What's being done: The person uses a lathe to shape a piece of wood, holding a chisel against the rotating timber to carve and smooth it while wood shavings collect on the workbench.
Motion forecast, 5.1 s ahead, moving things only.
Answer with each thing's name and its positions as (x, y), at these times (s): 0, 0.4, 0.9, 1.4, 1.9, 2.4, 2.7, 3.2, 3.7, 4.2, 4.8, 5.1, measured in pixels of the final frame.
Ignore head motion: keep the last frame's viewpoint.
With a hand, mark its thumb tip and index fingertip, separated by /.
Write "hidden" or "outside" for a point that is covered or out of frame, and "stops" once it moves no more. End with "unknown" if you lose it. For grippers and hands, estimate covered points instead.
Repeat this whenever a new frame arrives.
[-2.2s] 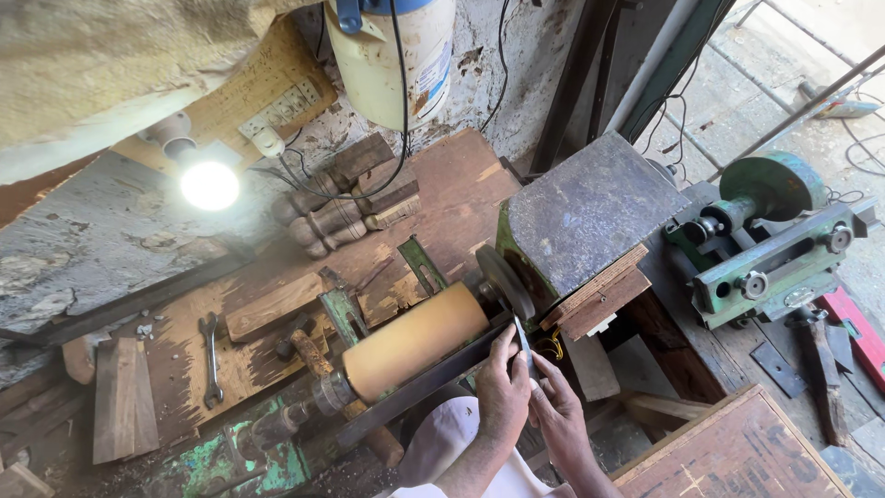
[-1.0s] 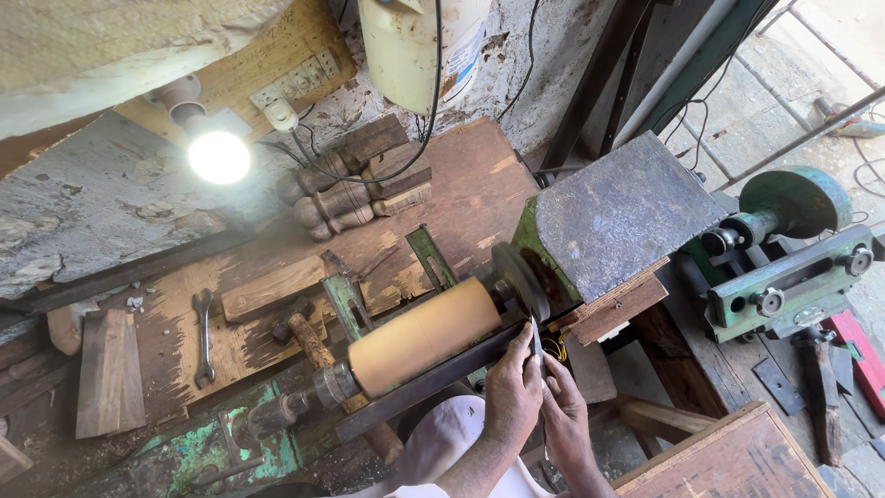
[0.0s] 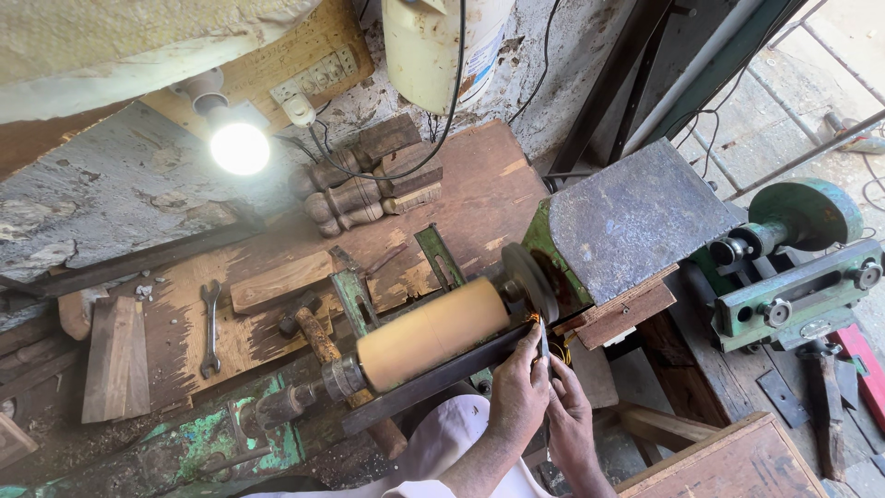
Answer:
flat steel chisel: (546, 382) (546, 385) (552, 397) (555, 431) (555, 444) (533, 442) (543, 437) (531, 419) (529, 407) stops
left hand: (544, 359)/(539, 324) (545, 357)/(540, 322) (536, 383)/(532, 368) (542, 415)/(537, 402) (527, 427)/(540, 414) (516, 410)/(529, 404) (510, 427)/(522, 399) (523, 390)/(515, 390) (522, 377)/(517, 377) (523, 377)/(519, 376) (524, 378)/(522, 373) (532, 385)/(521, 379)
right hand: (546, 386)/(549, 357) (545, 386)/(548, 357) (545, 410)/(555, 376) (548, 440)/(556, 407) (543, 464)/(547, 432) (530, 466)/(524, 432) (544, 444)/(529, 437) (538, 430)/(519, 424) (535, 417)/(519, 415) (532, 417)/(514, 410) (532, 415)/(517, 416) (537, 415)/(520, 416)

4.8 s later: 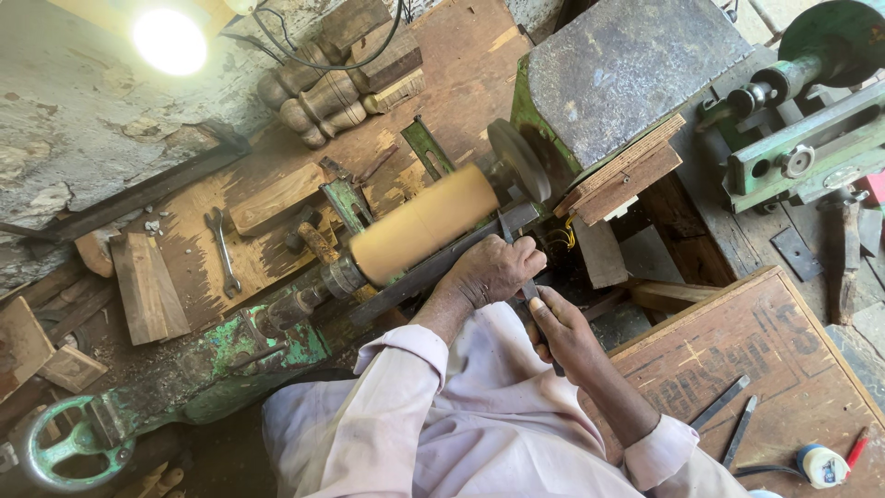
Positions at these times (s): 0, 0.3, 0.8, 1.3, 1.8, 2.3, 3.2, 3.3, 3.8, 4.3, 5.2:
flat steel chisel: (531, 292) (533, 292) (531, 296) (527, 297) (520, 299) (514, 304) (506, 311) (505, 311) (501, 313) (499, 316) (488, 320)
left hand: (527, 268)/(525, 263) (536, 274)/(524, 268) (531, 284)/(522, 271) (525, 280)/(514, 274) (517, 274)/(508, 278) (511, 280)/(499, 282) (501, 286)/(491, 289) (501, 285)/(491, 289) (498, 288)/(486, 291) (493, 290)/(484, 293) (483, 294)/(476, 296)
right hand: (534, 299)/(520, 303) (539, 299)/(523, 303) (536, 303)/(522, 307) (532, 304)/(522, 316) (525, 307)/(522, 325) (520, 313)/(512, 325) (512, 320)/(504, 330) (511, 321)/(502, 330) (507, 323)/(497, 329) (503, 324)/(497, 337) (493, 327)/(493, 345)

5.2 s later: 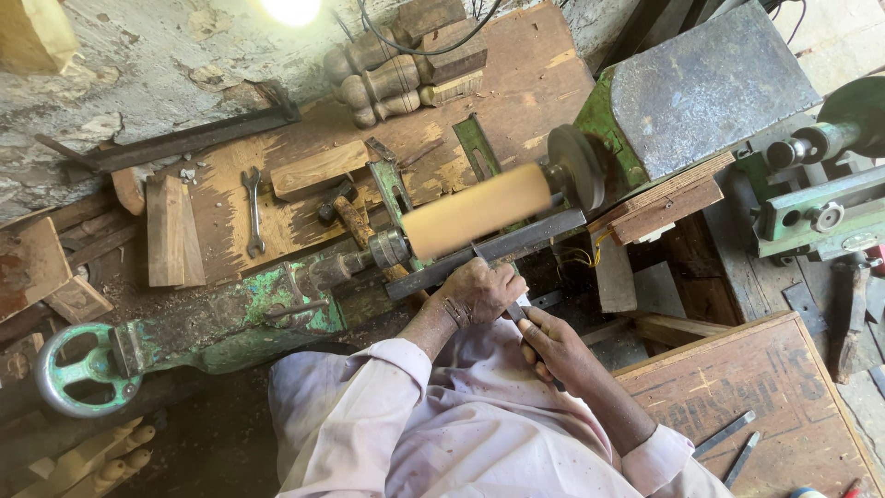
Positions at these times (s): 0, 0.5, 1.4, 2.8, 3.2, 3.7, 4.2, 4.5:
flat steel chisel: (517, 314) (514, 315) (505, 317) (498, 317) (495, 317) stops
left hand: (514, 289)/(506, 290) (513, 290)/(502, 290) (501, 292)/(492, 292) (495, 293)/(486, 293) (492, 291)/(485, 292) (490, 291)/(481, 293) stops
right hand: (523, 320)/(520, 338) (519, 322)/(517, 340) (510, 326)/(507, 341) (504, 325)/(496, 336) (501, 326)/(497, 340) stops

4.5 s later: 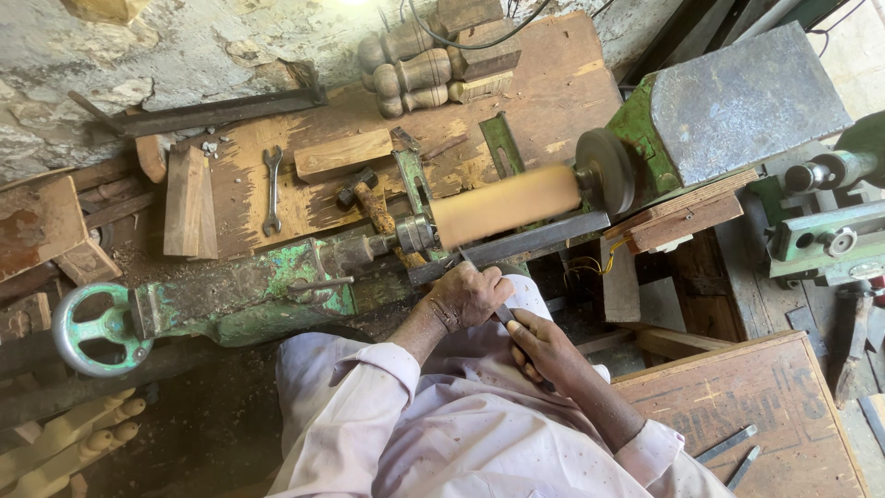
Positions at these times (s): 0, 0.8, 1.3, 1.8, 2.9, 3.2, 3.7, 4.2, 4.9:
right hand: (511, 324)/(506, 339) (507, 325)/(500, 338) (504, 323)/(508, 344) (502, 324)/(497, 339) (510, 325)/(504, 337) (514, 326)/(507, 337) (514, 324)/(509, 336) (512, 320)/(503, 332) (499, 322)/(489, 333)

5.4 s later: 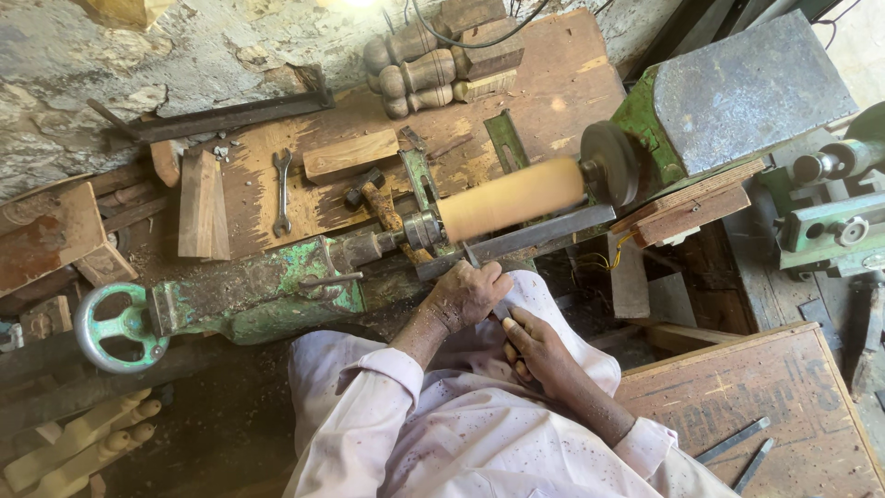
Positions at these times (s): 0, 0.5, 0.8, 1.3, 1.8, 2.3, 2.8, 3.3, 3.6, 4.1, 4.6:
flat steel chisel: (501, 310) (511, 309) (520, 306) (522, 307) (521, 308) (520, 309) (516, 309) (516, 308) (516, 306) (522, 306) (528, 303)
left hand: (496, 286)/(493, 288) (507, 285)/(505, 286) (516, 280)/(511, 282) (518, 282)/(515, 283) (517, 283)/(514, 284) (518, 283)/(515, 283) (516, 283)/(513, 281) (516, 283)/(513, 281) (518, 282)/(514, 280) (522, 282)/(519, 280) (529, 280)/(525, 277)
right hand: (506, 321)/(497, 334) (517, 320)/(509, 330) (525, 317)/(516, 329) (527, 317)/(516, 328) (525, 319)/(517, 332) (524, 320)/(514, 331) (521, 319)/(509, 326) (521, 319)/(507, 322) (521, 317)/(508, 321) (526, 317)/(514, 324) (533, 315)/(523, 324)

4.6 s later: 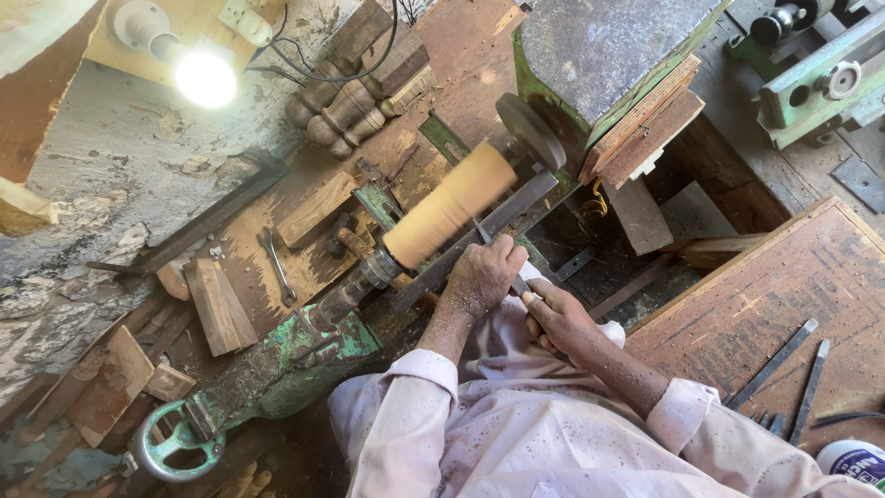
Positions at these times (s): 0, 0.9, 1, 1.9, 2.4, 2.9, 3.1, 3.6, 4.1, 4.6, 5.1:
flat steel chisel: (520, 285) (530, 280) (530, 280) (536, 272) (541, 269) (547, 267) (550, 266) (553, 262) stops
left hand: (516, 261)/(510, 259) (524, 256)/(520, 254) (525, 254)/(520, 252) (529, 245)/(525, 245) (536, 242)/(532, 242) (540, 241)/(537, 240) (542, 238)/(540, 239) (547, 235)/(544, 236) (547, 231)/(544, 231) stops
right hand: (525, 296)/(522, 307) (535, 290)/(528, 297) (535, 288)/(527, 294) (541, 279)/(536, 291) (548, 278)/(536, 276) (553, 276)/(540, 270) (556, 275)/(543, 274) (558, 270)/(551, 281) (559, 267)/(549, 274) stops

